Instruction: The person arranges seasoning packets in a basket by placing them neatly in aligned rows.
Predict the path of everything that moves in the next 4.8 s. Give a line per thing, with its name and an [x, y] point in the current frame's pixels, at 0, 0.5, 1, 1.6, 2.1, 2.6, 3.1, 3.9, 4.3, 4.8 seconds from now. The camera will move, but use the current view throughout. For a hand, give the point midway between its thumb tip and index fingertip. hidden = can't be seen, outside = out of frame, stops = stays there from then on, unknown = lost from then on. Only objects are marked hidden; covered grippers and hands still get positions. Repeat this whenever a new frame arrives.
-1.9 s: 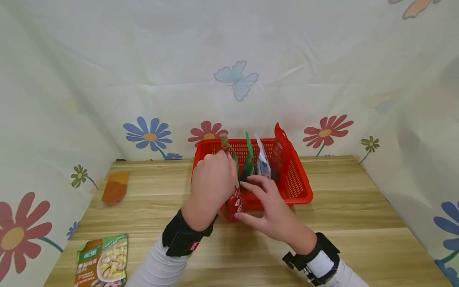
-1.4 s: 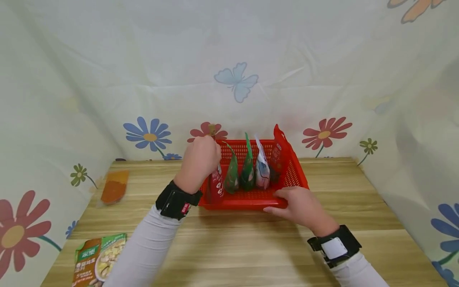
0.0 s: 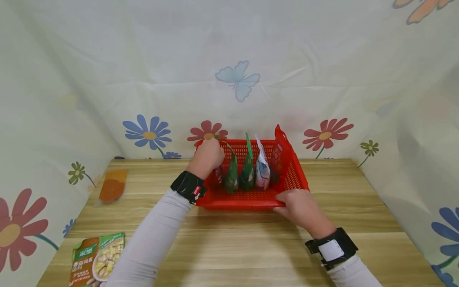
clear pouch of orange seasoning: [112, 187] [112, 187] [112, 187] [112, 187] [112, 187] [119, 184] [120, 183] [127, 186] [139, 180] [154, 172]
left hand: [224, 152] [224, 159] [224, 162] [162, 147] [126, 171] [121, 179] [121, 179] [132, 174] [144, 168] [163, 158]

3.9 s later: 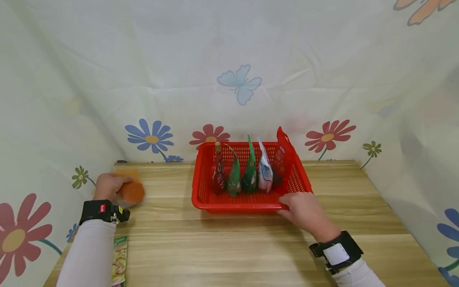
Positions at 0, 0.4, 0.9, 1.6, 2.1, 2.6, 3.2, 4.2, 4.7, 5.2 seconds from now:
clear pouch of orange seasoning: [130, 189] [142, 183] [159, 175] [212, 188] [240, 200] [243, 195] [237, 181] [225, 177] [214, 187] [208, 174]
left hand: [134, 178] [146, 172] [166, 161] [218, 172] [247, 183] [238, 173] [247, 181] [230, 188] [217, 177] [213, 157]
right hand: [279, 209] [280, 210] [277, 211] [249, 202] [237, 206] [239, 201] [238, 206] [241, 208] [276, 210] [278, 209]

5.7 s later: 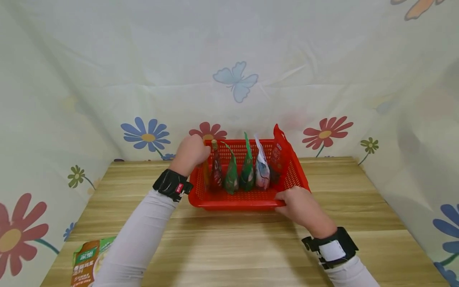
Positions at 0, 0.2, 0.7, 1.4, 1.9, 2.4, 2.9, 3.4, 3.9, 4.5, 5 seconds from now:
left hand: [214, 152] [213, 151] [214, 151] [218, 158] [217, 158] [209, 170] [206, 174] [169, 199] [131, 233] [118, 247] [117, 250]

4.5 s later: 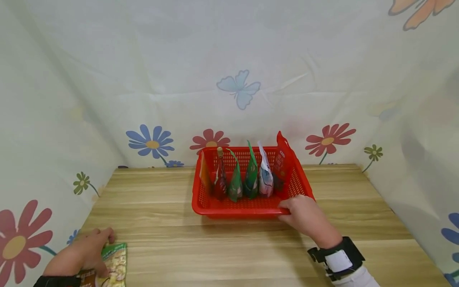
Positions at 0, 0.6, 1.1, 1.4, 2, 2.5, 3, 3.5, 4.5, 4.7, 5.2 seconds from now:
green and brown soup mix packet: [105, 269] [105, 269] [105, 268] [118, 255] [156, 240] [193, 228] [225, 220] [233, 217] [236, 193] [234, 191] [222, 188]
left hand: [121, 254] [119, 257] [120, 253] [131, 238] [166, 230] [198, 220] [228, 212] [240, 202] [251, 188] [250, 189] [229, 190]
right hand: [279, 214] [278, 213] [278, 212] [278, 212] [271, 214] [254, 213] [232, 223] [233, 218] [240, 208] [236, 204] [231, 215]

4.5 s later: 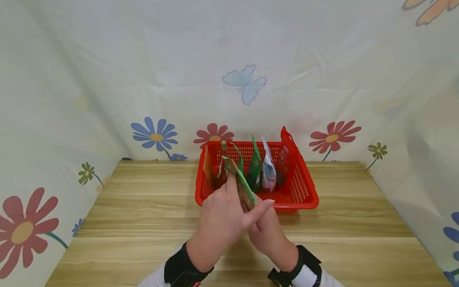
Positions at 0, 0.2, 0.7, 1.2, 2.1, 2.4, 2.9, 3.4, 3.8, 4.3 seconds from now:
green and brown soup mix packet: [241, 187] [239, 185] [228, 181] [209, 176] [189, 147] [193, 138] [203, 148] [207, 157] [210, 164] [210, 168]
left hand: [254, 183] [254, 183] [233, 185] [208, 168] [184, 134] [190, 129] [203, 140] [209, 147] [222, 146] [225, 156]
right hand: [243, 202] [239, 198] [234, 209] [267, 205] [284, 207] stops

